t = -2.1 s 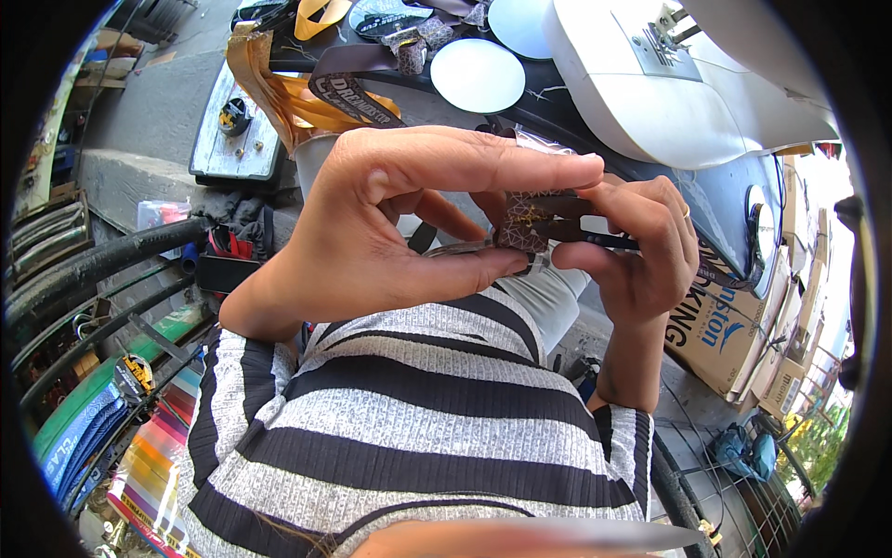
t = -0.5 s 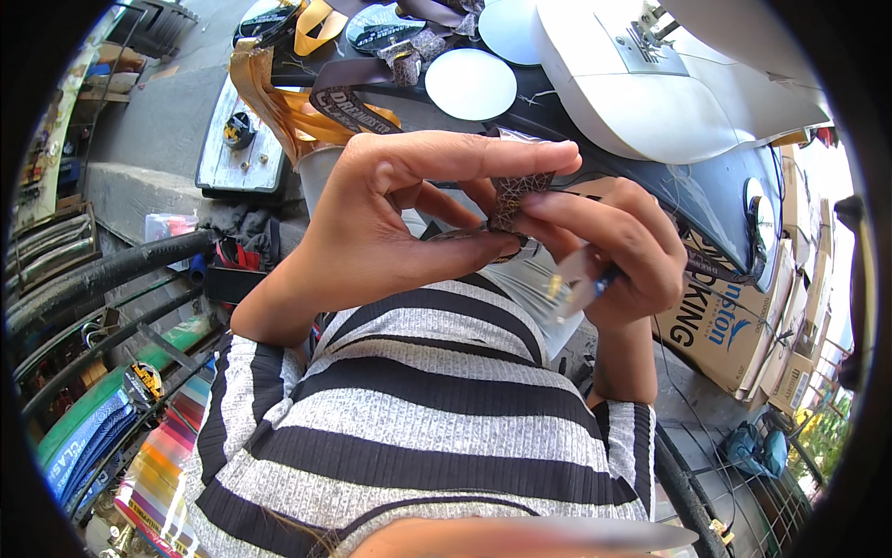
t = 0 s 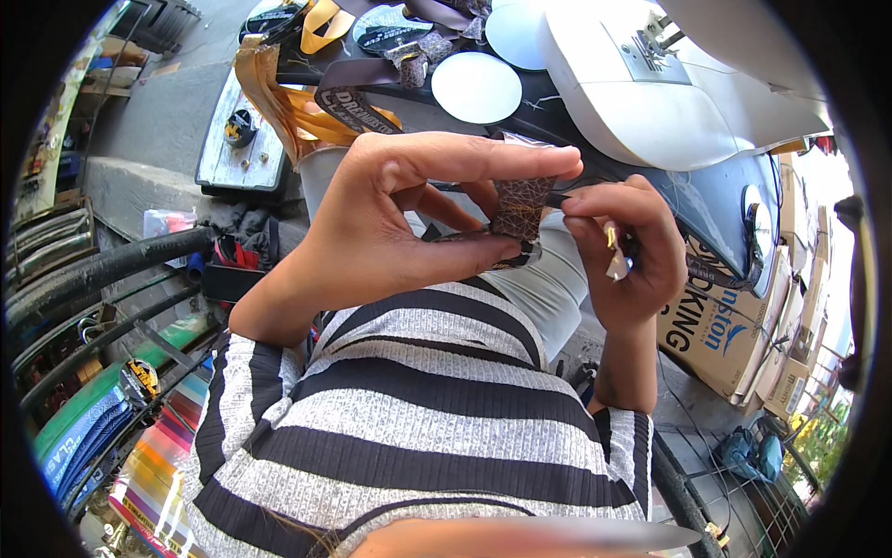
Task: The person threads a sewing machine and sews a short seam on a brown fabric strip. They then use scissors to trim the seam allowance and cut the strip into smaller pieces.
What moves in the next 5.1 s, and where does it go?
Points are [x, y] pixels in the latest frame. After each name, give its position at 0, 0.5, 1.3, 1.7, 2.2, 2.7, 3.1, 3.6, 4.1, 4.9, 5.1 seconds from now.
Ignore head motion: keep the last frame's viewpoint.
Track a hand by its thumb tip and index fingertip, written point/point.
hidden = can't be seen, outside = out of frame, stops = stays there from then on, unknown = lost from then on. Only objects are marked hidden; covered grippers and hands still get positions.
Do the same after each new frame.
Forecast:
thread snips with red and blue handles: [619, 251] [606, 323] [584, 236] [575, 236] [590, 242] [573, 234] [574, 233] [629, 243] [708, 283] [785, 240] [813, 278]
round medal with brown ribbon: [519, 212] [521, 218] [521, 236] [515, 241] [521, 237] [520, 234] [521, 233] [527, 229] [582, 223] [754, 218] [756, 217]
left hand: [504, 245]/[561, 160] [506, 256]/[566, 166] [507, 269]/[568, 169] [510, 274]/[565, 172] [506, 268]/[567, 169] [505, 267]/[573, 177] [506, 268]/[574, 180] [517, 270]/[575, 171] [541, 283]/[575, 192] [424, 123]/[396, 56] [426, 113]/[407, 40]
right hand: [563, 218]/[571, 197] [536, 294]/[553, 229] [542, 273]/[582, 204] [541, 268]/[576, 207] [548, 279]/[581, 213] [539, 266]/[573, 209] [539, 264]/[571, 210] [590, 318]/[608, 207] [654, 277]/[681, 254] [782, 231]/[783, 223] [810, 267]/[805, 260]

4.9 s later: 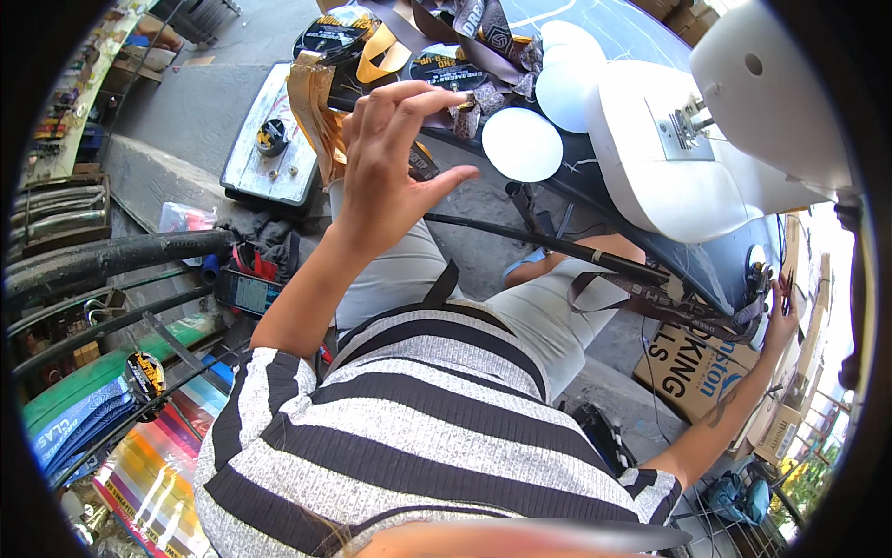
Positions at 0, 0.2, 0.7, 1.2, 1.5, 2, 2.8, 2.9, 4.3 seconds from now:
thread snips with red and blue handles: [785, 293] [808, 331] [529, 182] [531, 122] [502, 116] [504, 128] [499, 129] [498, 129] [507, 128]
left hand: [470, 171]/[457, 104] [472, 161]/[466, 88] [455, 125]/[454, 105] [448, 119]/[444, 108] [447, 91]/[444, 83] [447, 86]/[442, 77] [443, 100]/[438, 94] stops
right hand: [782, 285]/[784, 277] [805, 320]/[801, 314] [547, 175]/[493, 183] [546, 103]/[499, 119] [513, 111]/[480, 124] [527, 103]/[474, 139] [512, 104]/[468, 141] [511, 104]/[468, 141] [522, 103]/[486, 138]

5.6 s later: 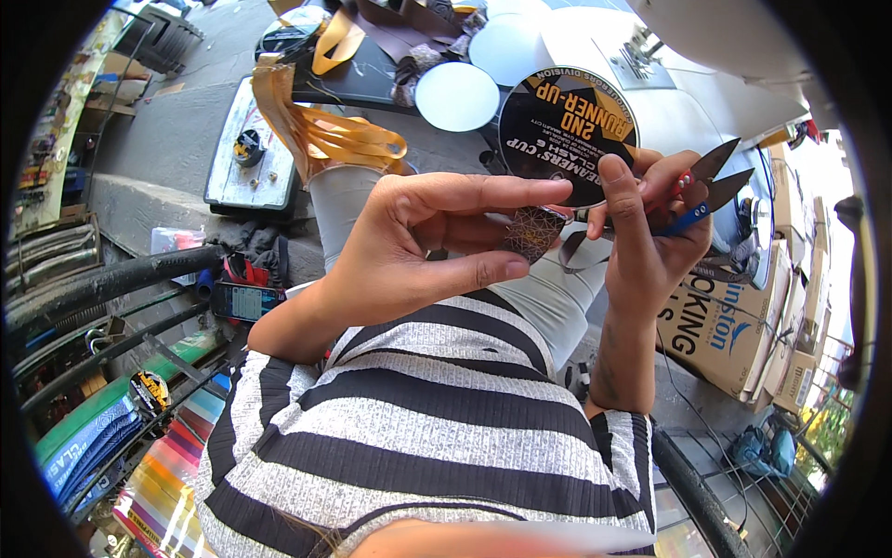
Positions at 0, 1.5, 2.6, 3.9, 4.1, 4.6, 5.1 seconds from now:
thread snips with red and blue handles: [701, 193] [599, 235] [588, 232] [578, 232] [577, 232] [580, 229] [612, 237]
round medal with brown ribbon: [569, 137] [555, 192] [544, 201] [543, 203] [543, 203] [541, 203] [534, 207]
left hand: [519, 256]/[553, 187] [522, 245]/[549, 136] [517, 239]/[525, 108] [511, 245]/[525, 116] [509, 246]/[524, 118] [514, 243]/[517, 112] [516, 243]/[514, 108]
right hand: [602, 163]/[637, 180] [568, 262]/[608, 206] [559, 254]/[590, 203] [550, 255]/[578, 198] [549, 254]/[577, 198] [548, 252]/[571, 196] [568, 259]/[616, 198]

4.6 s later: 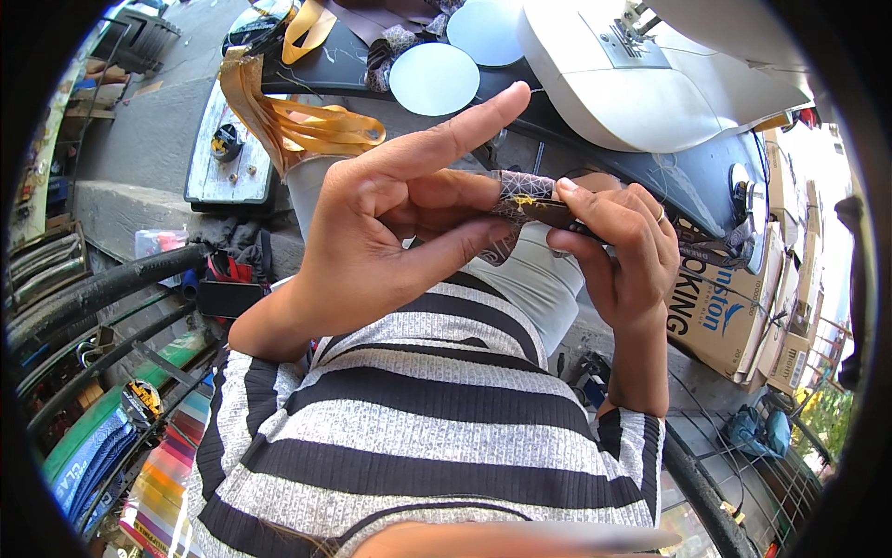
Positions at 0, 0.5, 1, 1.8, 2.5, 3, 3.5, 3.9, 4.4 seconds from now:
thread snips with red and blue handles: [569, 219] [605, 228] [571, 228] [577, 226] [568, 226] [592, 206] [608, 219] [615, 221] [554, 206]
round medal with brown ribbon: [525, 193] [518, 197] [521, 196] [524, 198] [522, 199] [524, 203] [516, 218] [525, 233] [507, 253]
left hand: [497, 236]/[498, 93] [499, 236]/[495, 89] [500, 238]/[495, 93] [500, 239]/[502, 96] [499, 240]/[505, 100] [503, 241]/[505, 102] [498, 246]/[521, 117] [497, 259]/[545, 137] [488, 271]/[552, 155]
right hand: [535, 243]/[559, 183] [557, 251]/[608, 186] [538, 253]/[578, 198] [542, 248]/[578, 202] [538, 250]/[570, 201] [561, 248]/[598, 186] [537, 213]/[538, 191] [566, 242]/[559, 163] [523, 267]/[507, 174]

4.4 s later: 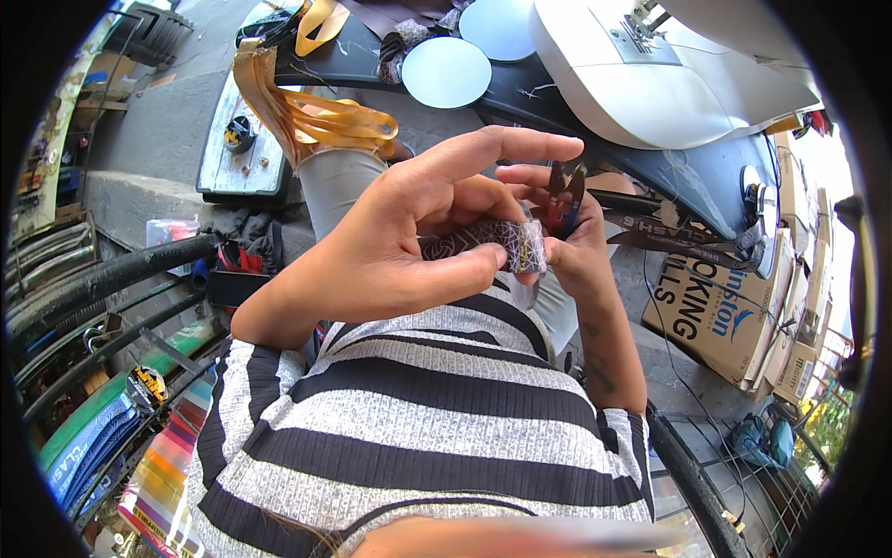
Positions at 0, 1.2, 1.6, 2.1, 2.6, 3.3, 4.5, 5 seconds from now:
thread snips with red and blue handles: [564, 199] [616, 328] [586, 243] [603, 201] [613, 202] [578, 203] [523, 178] [481, 87]
round medal with brown ribbon: [516, 244] [573, 216] [542, 232] [548, 238] [546, 242] [462, 228] outside [270, 11]
left hand: [495, 260]/[562, 146] [508, 235]/[523, 244] [519, 248]/[527, 242] [526, 243]/[533, 248] [524, 242]/[540, 250] [452, 199]/[464, 221] [276, 34]/[267, 11] [400, 46]/[417, 30]
right hand: [532, 260]/[517, 167] [559, 263]/[573, 259] [522, 259]/[559, 238] [567, 217]/[551, 236] [573, 220]/[549, 243] [542, 233]/[517, 232] [479, 187]/[486, 165] [466, 97]/[459, 61]

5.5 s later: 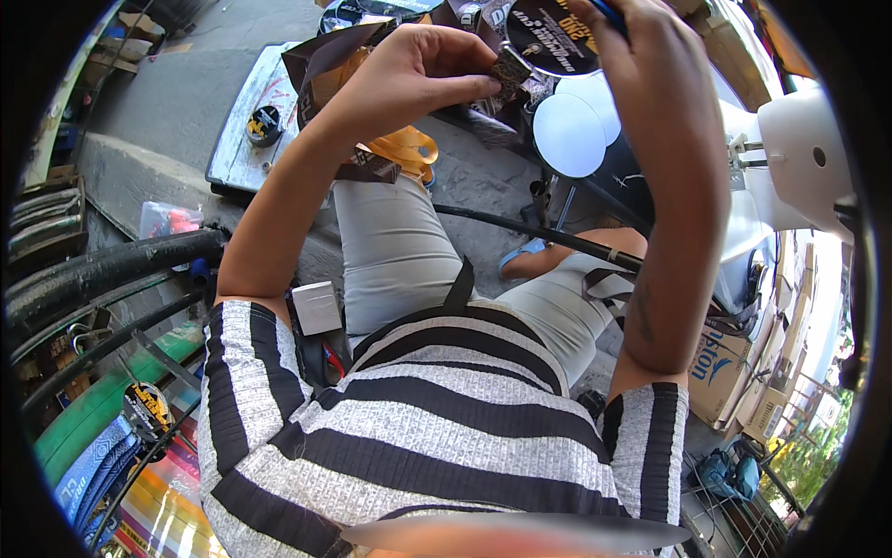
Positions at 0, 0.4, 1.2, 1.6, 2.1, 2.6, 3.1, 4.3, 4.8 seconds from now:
thread snips with red and blue handles: [608, 14] [550, 16] [524, 153] [519, 144] [516, 150] [623, 224] [722, 366] [754, 337] [745, 294]
round medal with brown ribbon: [555, 33] [514, 43] [470, 52] [468, 51] [466, 52] [535, 222] [659, 410] [738, 308] [727, 272]
round medal with brown ribbon: [570, 135] [570, 135] [570, 135] [570, 135] [570, 135] [570, 135] [549, 132] [499, 38] [500, 45]
left hand: [494, 93]/[499, 68] [476, 115]/[481, 79] [461, 118]/[458, 84] [457, 122]/[456, 88] [454, 119]/[450, 86] [489, 313]/[522, 292] [507, 147]/[562, 107] [496, 70]/[501, 16] [487, 93]/[500, 21]
right hand: [600, 19]/outside [544, 21]/[553, 18] [545, 135]/[481, 142] [537, 126]/[496, 142] [533, 133]/[482, 144] [585, 244]/[590, 212] [682, 401]/[679, 368] [746, 325]/[753, 309] [746, 282]/[746, 278]

